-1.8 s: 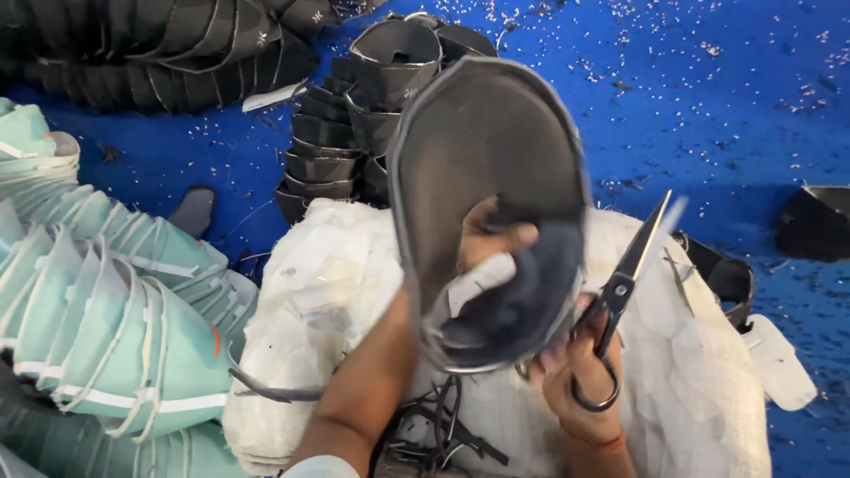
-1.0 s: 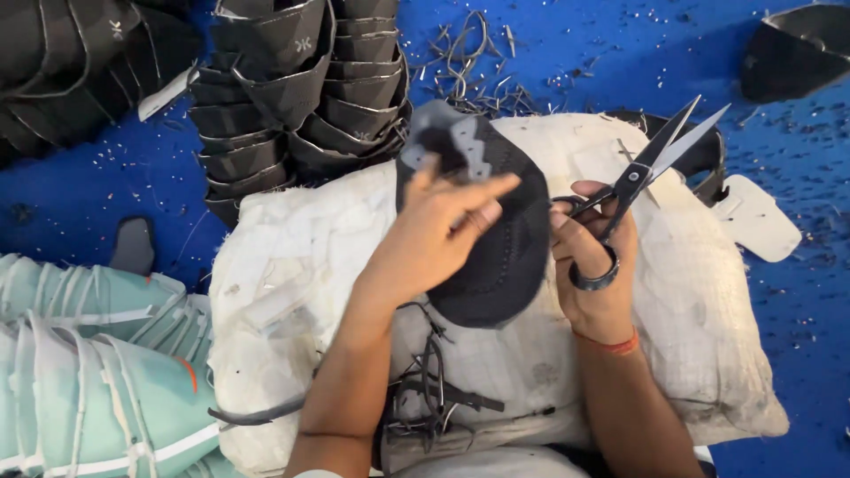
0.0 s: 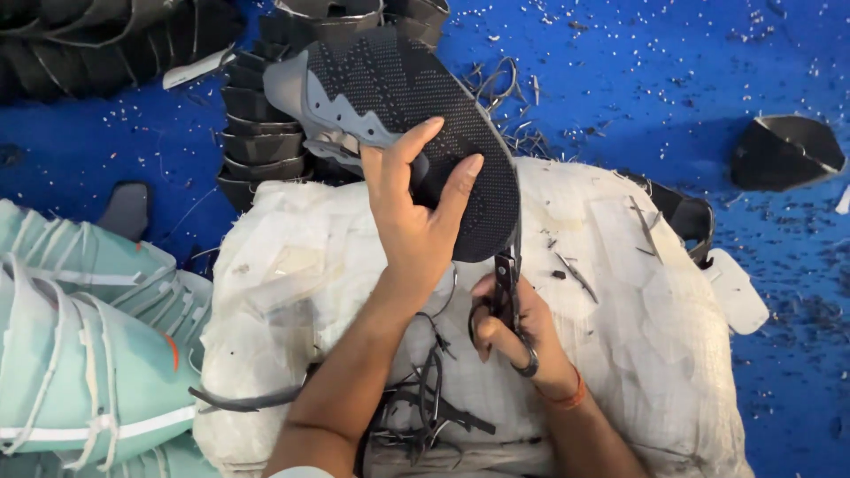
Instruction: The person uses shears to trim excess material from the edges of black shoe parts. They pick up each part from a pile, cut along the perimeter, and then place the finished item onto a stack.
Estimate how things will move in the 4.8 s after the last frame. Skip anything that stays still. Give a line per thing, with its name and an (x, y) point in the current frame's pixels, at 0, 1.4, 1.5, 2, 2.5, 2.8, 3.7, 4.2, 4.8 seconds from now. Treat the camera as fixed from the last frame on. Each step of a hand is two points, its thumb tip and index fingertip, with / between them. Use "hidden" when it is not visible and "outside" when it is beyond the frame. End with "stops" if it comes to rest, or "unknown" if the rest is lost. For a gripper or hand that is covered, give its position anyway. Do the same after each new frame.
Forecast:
black-handled shears: (507, 272) (543, 271) (544, 271) (533, 270) (539, 269) (540, 301) (527, 277) (535, 270) (535, 259)
black shoe upper with gray trim: (414, 139) (471, 148) (477, 155) (475, 164) (484, 173) (495, 187) (474, 191) (479, 202) (474, 196)
left hand: (475, 161)/(434, 126) (513, 199)/(473, 134) (515, 202)/(479, 135) (503, 198)/(478, 140) (517, 209)/(499, 155) (528, 220)/(515, 170) (512, 206)/(503, 155) stops
right hand: (488, 327)/(478, 291) (562, 339)/(494, 289) (542, 334)/(502, 283) (500, 335)/(495, 284) (495, 323)/(500, 268) (501, 321)/(502, 277) (491, 332)/(498, 252) (487, 321)/(491, 270) (493, 309)/(507, 251)

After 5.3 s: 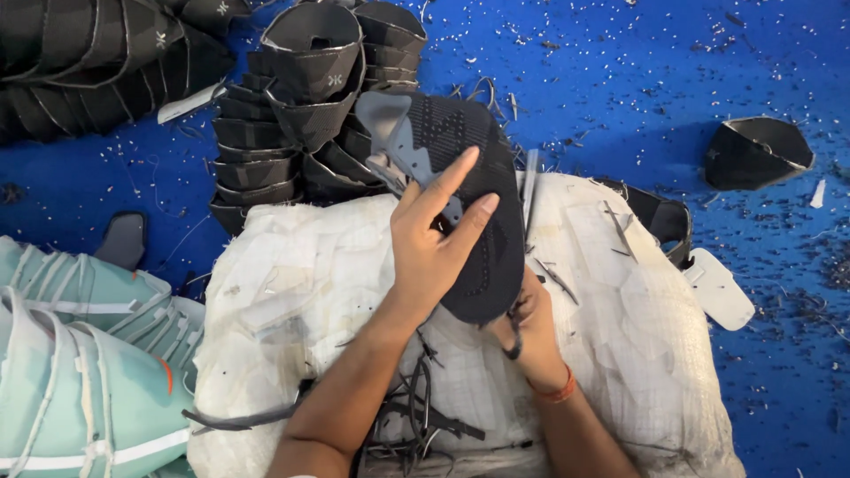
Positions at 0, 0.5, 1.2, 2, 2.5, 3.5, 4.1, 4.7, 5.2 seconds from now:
black-handled shears: (523, 259) (608, 249) (516, 273) (521, 268) (639, 234) (666, 252) (504, 295) (468, 333) (457, 339)
black shoe upper with gray trim: (458, 202) (487, 223) (440, 189) (420, 180) (522, 234) (575, 222) (381, 201) (345, 205) (344, 206)
left hand: (491, 202)/(469, 152) (531, 249)/(521, 185) (478, 206)/(431, 147) (470, 213)/(425, 143) (532, 287)/(524, 189) (509, 229)/(506, 187) (421, 173)/(453, 186) (369, 161)/(411, 144) (373, 173)/(414, 165)
right hand: (484, 309)/(482, 272) (526, 282)/(559, 225) (496, 342)/(481, 271) (485, 321)/(490, 291) (511, 297)/(535, 250) (580, 278)/(607, 238) (474, 361)/(471, 306) (501, 387)/(447, 354) (506, 389)/(435, 357)

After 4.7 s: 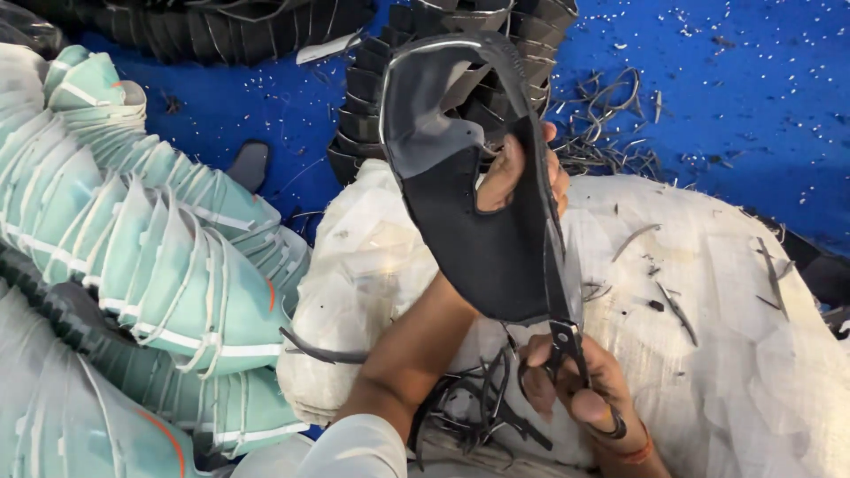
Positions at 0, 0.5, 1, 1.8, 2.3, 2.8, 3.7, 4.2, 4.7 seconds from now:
black-handled shears: (564, 335) (555, 338) (557, 341) (601, 328) (600, 334) (710, 316) (688, 358) (679, 319) (696, 290)
black shoe upper with gray trim: (467, 179) (466, 180) (471, 188) (512, 201) (503, 227) (583, 228) (555, 372) (499, 389) hidden
left hand: (503, 139)/(550, 129) (505, 151)/(546, 152) (525, 173)/(559, 177) (561, 210)/(595, 209) (641, 295)/(679, 236) (538, 283)/(538, 242) (634, 418)/(648, 328) (552, 421)/(538, 353) outside
right hand: (595, 399)/(534, 350) (605, 403)/(522, 350) (575, 410)/(525, 357) (637, 400)/(561, 347) (582, 397)/(577, 344) (633, 355)/(675, 292) (615, 403)/(625, 343) (585, 338)/(623, 304) (619, 304)/(650, 287)

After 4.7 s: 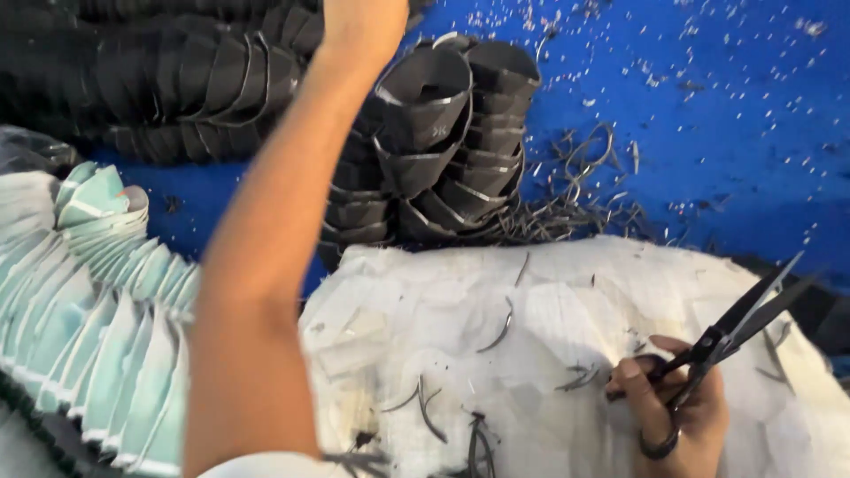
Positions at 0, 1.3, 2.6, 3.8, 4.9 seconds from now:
black-handled shears: (711, 345) (782, 400) (736, 407) (633, 357) (426, 473)
black shoe upper with gray trim: (810, 299) (840, 338) (692, 279) (479, 390) (335, 339)
left hand: outside/(394, 3) (847, 299)/outside (624, 440)/(645, 433) (535, 324)/(537, 291) (396, 254)/(406, 245)
right hand: (628, 367)/(661, 343) (725, 385)/(757, 364) (658, 385)/(696, 368) (555, 368)/(586, 347) outside

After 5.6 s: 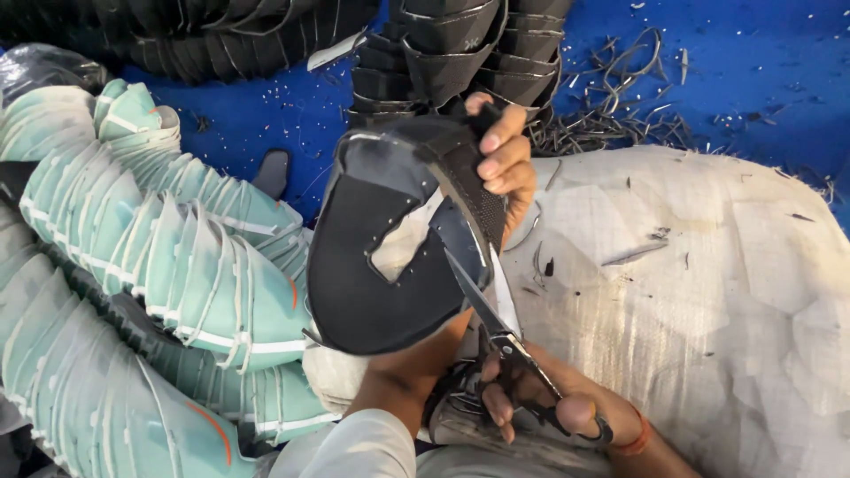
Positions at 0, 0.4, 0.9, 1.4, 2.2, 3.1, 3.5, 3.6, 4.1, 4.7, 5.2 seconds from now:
black-handled shears: (507, 347) (541, 319) (519, 353) (498, 356) (533, 330) (543, 333) (549, 334) (551, 335) (540, 343) (532, 350) (519, 343)
black shoe upper with gray trim: (409, 236) (443, 258) (432, 232) (389, 237) (418, 249) (435, 247) (455, 246) (457, 247) (441, 257) (437, 247) (438, 245)
left hand: (462, 134)/(477, 110) (476, 141)/(510, 109) (452, 115)/(439, 84) (389, 124)/(371, 104) (428, 143)/(425, 115) (471, 170)/(485, 145) (494, 183)/(536, 179) (497, 184)/(542, 181) (482, 157)/(485, 135) (514, 168)/(525, 170) (507, 171)/(519, 167)
right hand: (585, 396)/(484, 368) (628, 381)/(515, 341) (611, 415)/(500, 383) (586, 422)/(486, 393) (545, 408)/(526, 364) (552, 406)/(532, 360) (587, 405)/(522, 360) (584, 406)/(526, 361) (564, 412)/(513, 370) (545, 408)/(515, 368) (580, 410)/(502, 379)

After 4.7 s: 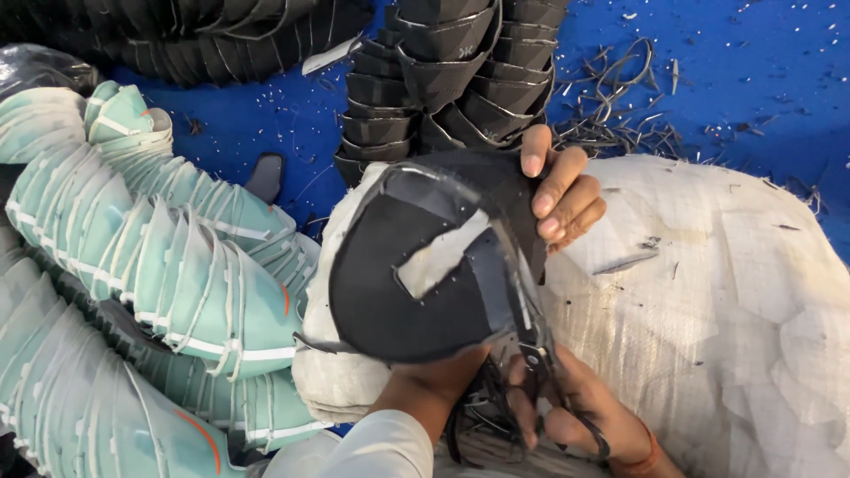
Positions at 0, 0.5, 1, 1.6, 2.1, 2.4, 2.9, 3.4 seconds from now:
black-handled shears: (534, 357) (521, 351) (529, 353) (522, 333) (529, 335) (541, 344) (568, 327) (550, 337)
black shoe upper with gray trim: (438, 255) (439, 252) (444, 253) (443, 248) (441, 249) (448, 247) (435, 263) (418, 244)
left hand: (516, 174)/(528, 176) (510, 177)/(522, 173) (516, 179)/(524, 178) (517, 182)/(526, 179) (505, 183)/(528, 179) (507, 187)/(559, 200) (491, 165)/(529, 75) (486, 173)/(536, 174)
right hand: (547, 417)/(516, 374) (585, 420)/(503, 387) (536, 414)/(512, 375) (525, 411)/(504, 366) (513, 392)/(522, 366) (555, 417)/(512, 374) (556, 382)/(550, 364) (593, 407)/(527, 373)

